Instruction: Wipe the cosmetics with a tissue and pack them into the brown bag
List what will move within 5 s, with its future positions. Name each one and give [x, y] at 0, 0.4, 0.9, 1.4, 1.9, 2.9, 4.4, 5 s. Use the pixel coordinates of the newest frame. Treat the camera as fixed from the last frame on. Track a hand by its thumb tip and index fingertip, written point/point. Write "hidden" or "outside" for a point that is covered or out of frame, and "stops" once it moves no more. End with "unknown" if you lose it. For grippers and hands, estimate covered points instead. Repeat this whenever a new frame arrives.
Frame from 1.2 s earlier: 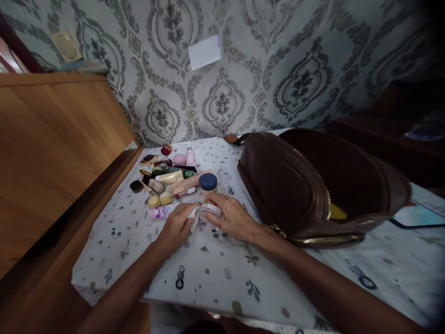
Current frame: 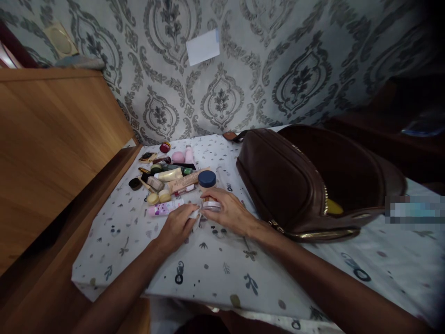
white tissue: [195, 215] [189, 205] [194, 215] [188, 210] [196, 207] [197, 214] [192, 208] [199, 217]
left hand: [196, 216]/[201, 213] [189, 208]/[192, 199] [196, 215]/[199, 211] [190, 207]/[192, 205] [194, 214]/[202, 202] [198, 215]/[204, 207] [192, 210]/[199, 199] [199, 218]/[206, 210]

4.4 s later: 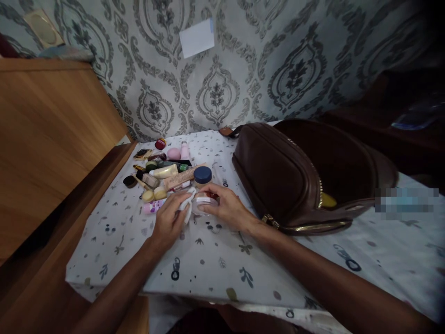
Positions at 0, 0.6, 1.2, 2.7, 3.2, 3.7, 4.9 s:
white tissue: [188, 204] [195, 213] [190, 203] [197, 218] [193, 205] [194, 214] [190, 207]
left hand: [188, 206]/[195, 195] [195, 214]/[203, 205] [189, 207]/[197, 195] [197, 217]/[202, 214] [190, 209]/[196, 202] [194, 211]/[200, 207] [191, 209]/[196, 201]
right hand: [200, 206]/[199, 197] [204, 206]/[200, 198] [197, 204]/[195, 196] [208, 209]/[206, 205] [203, 204]/[200, 191] [206, 203]/[202, 196] [204, 206]/[201, 201]

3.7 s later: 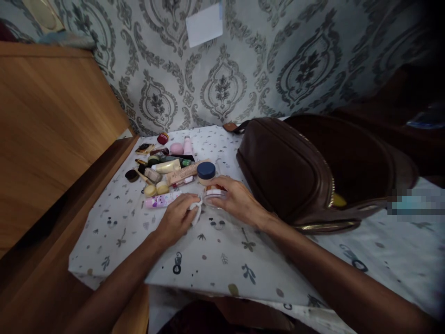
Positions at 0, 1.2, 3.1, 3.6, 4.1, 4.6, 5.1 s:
round pink cosmetic jar with rose-gold band: [214, 194] [211, 199] [212, 201] [214, 189] [211, 194] [207, 201] [203, 206]
white tissue: [196, 210] [193, 203] [193, 205] [198, 193] [209, 200] [192, 195] [189, 193]
left hand: [197, 207]/[203, 202] [194, 204]/[199, 197] [194, 203]/[199, 191] [195, 207]/[211, 194] [207, 221]/[222, 206] [193, 202]/[197, 186] [185, 199]/[193, 188]
right hand: [209, 199]/[205, 192] [207, 202]/[204, 197] [204, 190]/[203, 190] [218, 180]/[208, 180] [210, 184]/[201, 193] [208, 182]/[200, 206] [201, 188]/[195, 200]

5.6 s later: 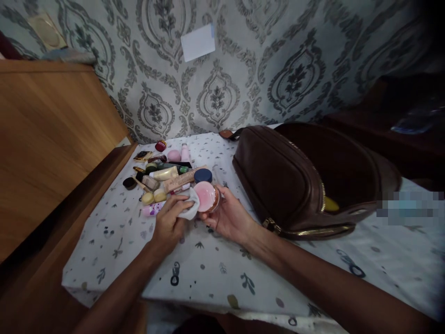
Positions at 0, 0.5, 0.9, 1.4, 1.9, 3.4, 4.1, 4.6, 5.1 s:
round pink cosmetic jar with rose-gold band: [206, 197] [210, 207] [200, 198] [205, 201] [194, 203] [201, 210] [207, 209] [202, 208] [201, 204]
white tissue: [189, 205] [200, 210] [188, 205] [186, 205] [172, 198] [187, 209] [194, 206] [185, 207] [189, 201]
left hand: [182, 211]/[195, 205] [196, 218]/[201, 200] [188, 208]/[187, 211] [191, 211]/[188, 195] [180, 195]/[182, 188] [191, 212]/[197, 200] [195, 221]/[204, 213] [195, 211]/[198, 195] [194, 208]/[195, 215]
right hand: [211, 185]/[204, 194] [203, 189]/[194, 196] [203, 192]/[195, 192] [193, 214]/[201, 185] [190, 218]/[193, 187] [191, 223]/[195, 205] [195, 221]/[194, 196] [192, 225]/[195, 184] [196, 218]/[194, 186]

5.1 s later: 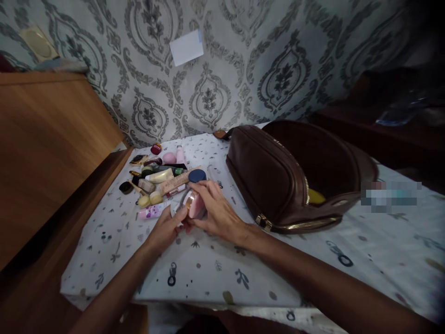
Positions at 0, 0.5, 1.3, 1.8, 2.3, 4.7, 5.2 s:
round pink cosmetic jar with rose-gold band: [195, 204] [197, 201] [194, 202] [199, 194] [296, 107] hidden hidden
white tissue: [183, 201] [173, 204] [173, 211] [160, 207] [250, 238] [263, 236] [323, 233]
left hand: [187, 208]/[189, 215] [187, 206]/[183, 210] [186, 208]/[176, 196] [173, 212]/[173, 208] [263, 234]/[262, 237] [258, 233]/[264, 245] [314, 207]/[321, 214]
right hand: [191, 218]/[187, 187] [195, 212]/[193, 188] [190, 217]/[191, 181] [184, 211]/[192, 175] [283, 134]/[282, 86] unknown

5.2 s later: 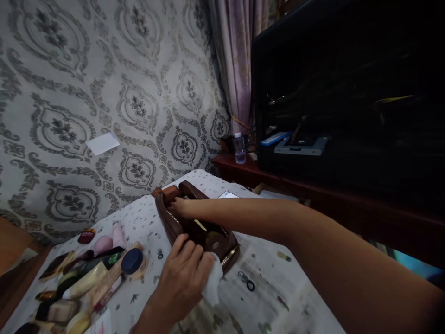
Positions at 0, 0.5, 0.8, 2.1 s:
white tissue: [213, 278] [213, 274] [216, 266] [228, 278]
left hand: [202, 258]/[210, 260] [204, 255]/[208, 258] [204, 248]/[209, 250] [218, 254]/[219, 264]
right hand: [173, 222]/[170, 218] [176, 210]/[175, 205] [193, 186]/[189, 180] [183, 219]/[177, 200]

